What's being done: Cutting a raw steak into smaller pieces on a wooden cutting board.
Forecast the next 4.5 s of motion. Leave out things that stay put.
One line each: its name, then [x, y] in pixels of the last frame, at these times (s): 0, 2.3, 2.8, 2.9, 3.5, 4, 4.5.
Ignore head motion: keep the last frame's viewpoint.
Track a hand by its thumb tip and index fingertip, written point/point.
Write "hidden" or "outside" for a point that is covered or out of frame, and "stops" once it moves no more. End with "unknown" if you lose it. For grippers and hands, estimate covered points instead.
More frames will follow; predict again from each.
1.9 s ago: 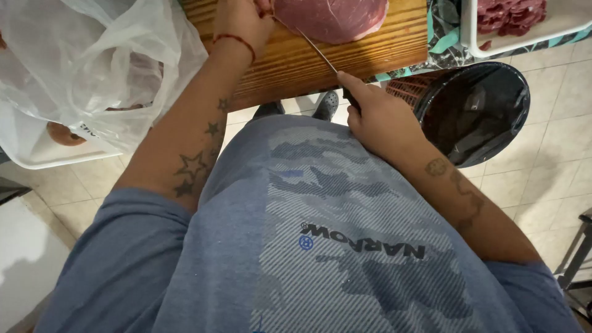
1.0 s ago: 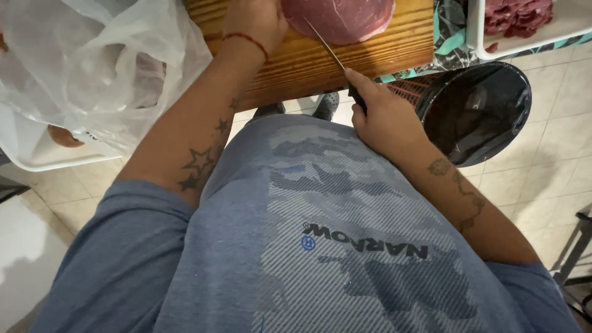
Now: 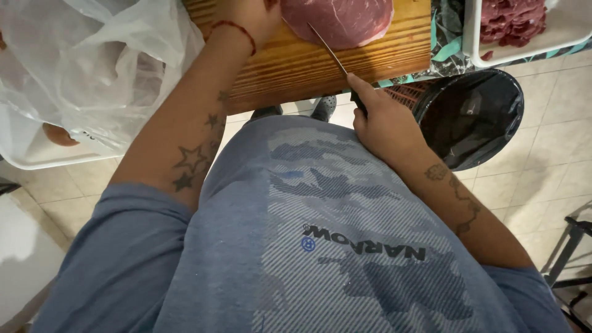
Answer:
black-handled knife: [344, 72] [350, 76] [352, 67] [349, 66] [337, 76] [398, 76] [417, 87]
raw steak: [337, 17] hidden [311, 10] [309, 10] [317, 16] [334, 10] [326, 14]
right hand: [355, 113]/[352, 74] [362, 120]/[362, 81] [364, 114]/[364, 75] [363, 113]/[361, 75] [353, 118]/[348, 79] [399, 121]/[411, 84] [414, 131]/[429, 98]

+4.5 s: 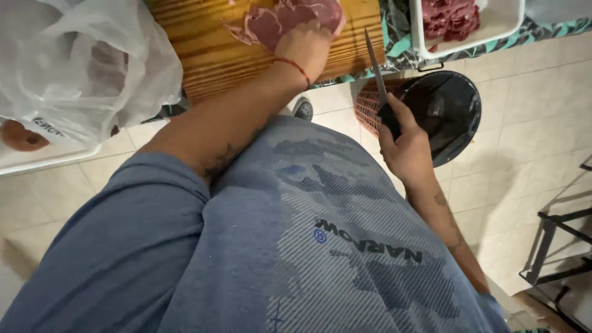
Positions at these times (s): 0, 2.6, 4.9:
black-handled knife: [380, 85] [299, 75] [309, 65]
raw steak: [294, 19] [330, 37] [330, 37]
right hand: [380, 127]/[392, 95] [313, 117]/[305, 80] [309, 103]/[320, 63]

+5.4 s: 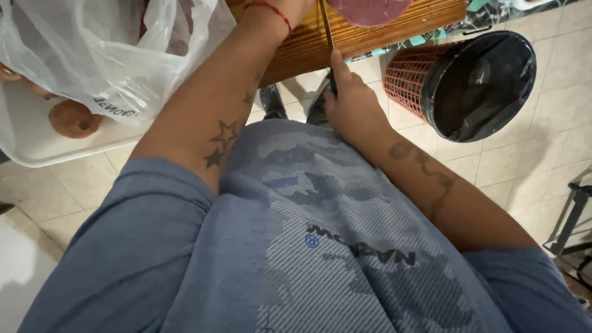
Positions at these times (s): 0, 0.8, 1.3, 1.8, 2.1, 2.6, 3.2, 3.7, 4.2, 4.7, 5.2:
black-handled knife: [330, 44] [391, 74] [366, 60] [308, 13] [334, 44] [367, 69] [382, 88] [405, 99] [456, 145] [466, 160] [470, 158]
raw steak: [368, 7] outside outside outside stops
small fat trimming: hidden hidden hidden outside outside outside outside outside [390, 96] hidden hidden
right hand: [328, 97]/[339, 49] [383, 122]/[400, 87] [369, 106]/[374, 66] [330, 55]/[317, 16] [351, 90]/[344, 54] [370, 114]/[376, 78] [378, 128]/[390, 94] [396, 141]/[413, 110] [442, 177]/[460, 154] [453, 187]/[470, 167] [454, 191]/[472, 171]

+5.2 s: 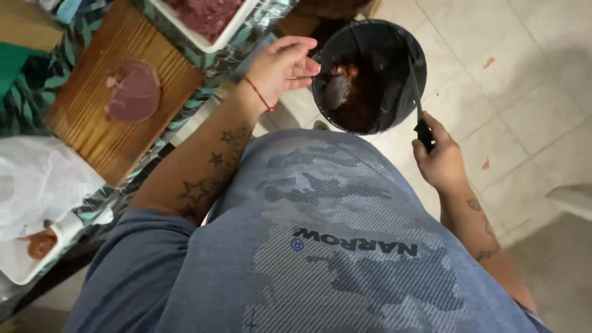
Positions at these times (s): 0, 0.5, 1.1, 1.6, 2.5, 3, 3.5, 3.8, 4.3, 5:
black-handled knife: [417, 100] [395, 92] [395, 114] [386, 109] [322, 95] [311, 95] [253, 76] [216, 68] [163, 62] [186, 55]
raw steak: [133, 91] [133, 91] [133, 91] [133, 91] [129, 53] [107, 54] [110, 40] [120, 52] [132, 44] [103, 52]
left hand: [302, 43]/[312, 44] [284, 74]/[280, 64] [231, 78]/[236, 78] [227, 64]/[227, 58] [126, 37]/[120, 31] [106, 26]/[106, 25] [77, 56]/[84, 53] [125, 86]/[117, 82] [135, 57]/[134, 56] [145, 70]/[143, 67]
right hand: [416, 141]/[427, 112] [402, 129]/[406, 97] [402, 146]/[405, 117] [387, 141]/[391, 112] [325, 146]/[336, 105] [313, 135]/[322, 104] [269, 114]/[266, 82] [238, 100]/[223, 67] [196, 93]/[171, 64] [219, 89]/[198, 59]

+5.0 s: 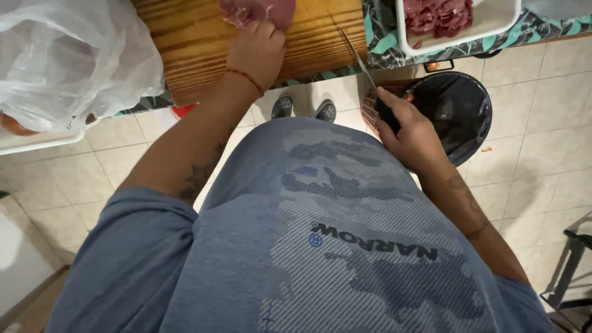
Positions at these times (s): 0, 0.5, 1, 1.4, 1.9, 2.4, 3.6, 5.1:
black-handled knife: [368, 78] [330, 65] [316, 59] [314, 56] [382, 74] [468, 99] [287, 57] [293, 46]
raw steak: [262, 9] [264, 18] [262, 19] [258, 20] outside outside [234, 3] [248, 4]
left hand: [281, 46]/[280, 42] [279, 43]/[268, 32] [280, 41]/[274, 39] [277, 42]/[275, 37] [296, 57]/[292, 54] [403, 2]/outside [248, 31]/[245, 11] [262, 20]/[253, 10]
right hand: [376, 124]/[380, 90] [346, 105]/[340, 69] [343, 90]/[326, 60] [346, 84]/[323, 57] [401, 115]/[396, 82] [464, 140]/[480, 110] [311, 94]/[299, 60] [316, 82]/[302, 50]

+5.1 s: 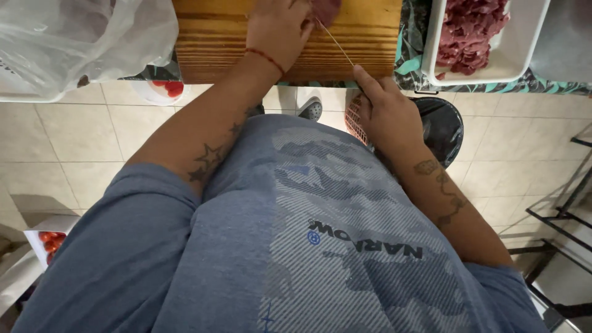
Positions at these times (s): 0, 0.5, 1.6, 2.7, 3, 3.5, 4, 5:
black-handled knife: [349, 61] [344, 62] [360, 74] [352, 72] [346, 66] [346, 68] [337, 58] [352, 64]
raw steak: [322, 9] [322, 10] [310, 7] [317, 8] [312, 7] [308, 6] [307, 3] outside
left hand: [312, 22]/[306, 10] [308, 22]/[309, 18] [298, 48]/[296, 30] [302, 29]/[299, 26] [298, 31]/[298, 27] [296, 28]/[298, 27] [294, 44]/[296, 40] [274, 24]/[261, 14]
right hand: [362, 100]/[358, 67] [358, 101]/[352, 68] [370, 115]/[371, 81] [368, 112]/[363, 79] [364, 105]/[357, 71] [362, 105]/[354, 74] [356, 96]/[347, 63] [366, 105]/[363, 69]

